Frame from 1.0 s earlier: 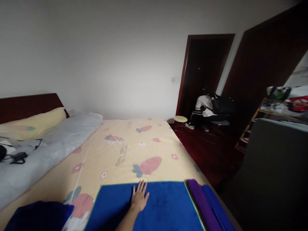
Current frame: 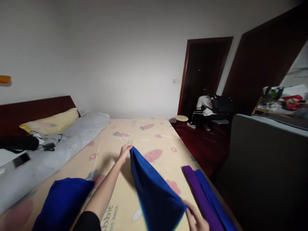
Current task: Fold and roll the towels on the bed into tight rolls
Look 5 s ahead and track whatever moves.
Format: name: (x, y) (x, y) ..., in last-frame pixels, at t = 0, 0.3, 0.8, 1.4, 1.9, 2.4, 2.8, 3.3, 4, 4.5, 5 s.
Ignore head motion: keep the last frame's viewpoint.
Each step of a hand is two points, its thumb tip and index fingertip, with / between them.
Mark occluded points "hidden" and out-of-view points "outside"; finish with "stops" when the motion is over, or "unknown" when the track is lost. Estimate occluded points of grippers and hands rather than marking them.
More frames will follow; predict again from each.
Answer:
blue towel with green trim: (155, 191) (148, 173) (139, 181) (143, 177) (144, 179) (141, 181) (141, 153) (147, 196) (147, 205) stops
left hand: (133, 144)/(133, 147) (113, 150)/(113, 150) (95, 160)/(95, 159) (101, 158)/(101, 154) (101, 162)/(100, 158) (109, 164)/(104, 164) (108, 151)/(109, 151) (107, 230)/(112, 229) outside/(133, 215) outside/(119, 222) (132, 224)/(133, 209)
right hand: (181, 212)/(179, 202) (188, 168)/(185, 167) (176, 155)/(180, 151) (182, 154)/(183, 150) (183, 157)/(186, 157) (168, 154)/(173, 155) (171, 143)/(173, 145) (183, 218)/(185, 223) (167, 229)/(165, 216) outside/(180, 223) (157, 225)/(157, 209)

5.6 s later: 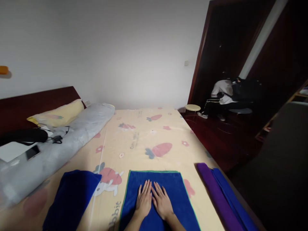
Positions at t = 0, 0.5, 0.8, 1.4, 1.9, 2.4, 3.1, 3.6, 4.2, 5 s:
blue towel with green trim: (157, 202) (157, 202) (157, 202) (157, 202) (157, 200) (156, 196) (157, 200) (157, 201) (157, 199) (157, 205)
left hand: (149, 193)/(151, 182) (137, 180)/(137, 171) (156, 218)/(156, 203) outside/(128, 228) outside/(122, 230) (119, 220)/(118, 218) (117, 224)/(120, 218) outside/(157, 230) outside/(128, 225) outside/(122, 229)
right hand: (153, 196)/(151, 185) (173, 181)/(179, 174) (161, 219)/(157, 204) outside outside (200, 224)/(198, 222) (200, 230)/(199, 228) outside outside/(194, 230) outside

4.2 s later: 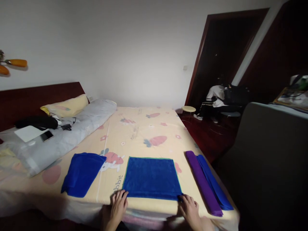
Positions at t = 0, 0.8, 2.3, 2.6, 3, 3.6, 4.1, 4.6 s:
left hand: (123, 199)/(128, 192) (122, 196)/(124, 194) (123, 198)/(130, 190) (121, 196)/(127, 190) (121, 188)/(122, 185) (144, 196)/(149, 188) (121, 194)/(127, 186) (121, 193)/(126, 189)
right hand: (181, 204)/(179, 197) (185, 200)/(184, 198) (179, 199)/(176, 191) (182, 197)/(178, 191) (181, 190)/(181, 192) (156, 196)/(152, 189) (183, 198)/(178, 189) (182, 193)/(179, 189)

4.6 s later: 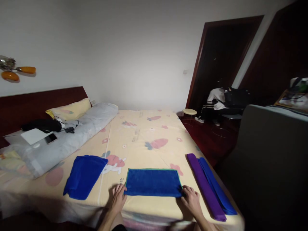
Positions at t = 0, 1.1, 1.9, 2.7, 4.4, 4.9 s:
blue towel with green trim: (153, 183) (153, 188) (153, 189) (153, 188) (157, 191) (159, 192)
left hand: (122, 196)/(127, 193) (137, 204)/(142, 193) (125, 199)/(130, 191) (147, 203)/(151, 187) unknown
right hand: (184, 197)/(181, 193) (167, 204)/(163, 194) (183, 197)/(179, 192) (154, 198)/(151, 187) (153, 181)/(152, 167) (157, 181)/(157, 169)

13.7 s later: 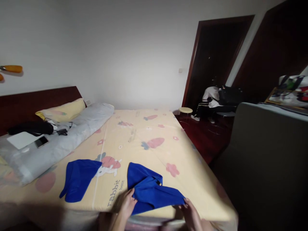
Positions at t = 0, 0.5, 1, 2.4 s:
plain royal blue towel: (150, 191) (160, 192) (160, 195) (153, 193)
left hand: (136, 187)/(137, 188) (107, 186)/(109, 185) (107, 194)/(109, 191) (116, 177)/(120, 167)
right hand: (184, 198)/(183, 199) (218, 199)/(218, 200) (213, 199)/(215, 199) unknown

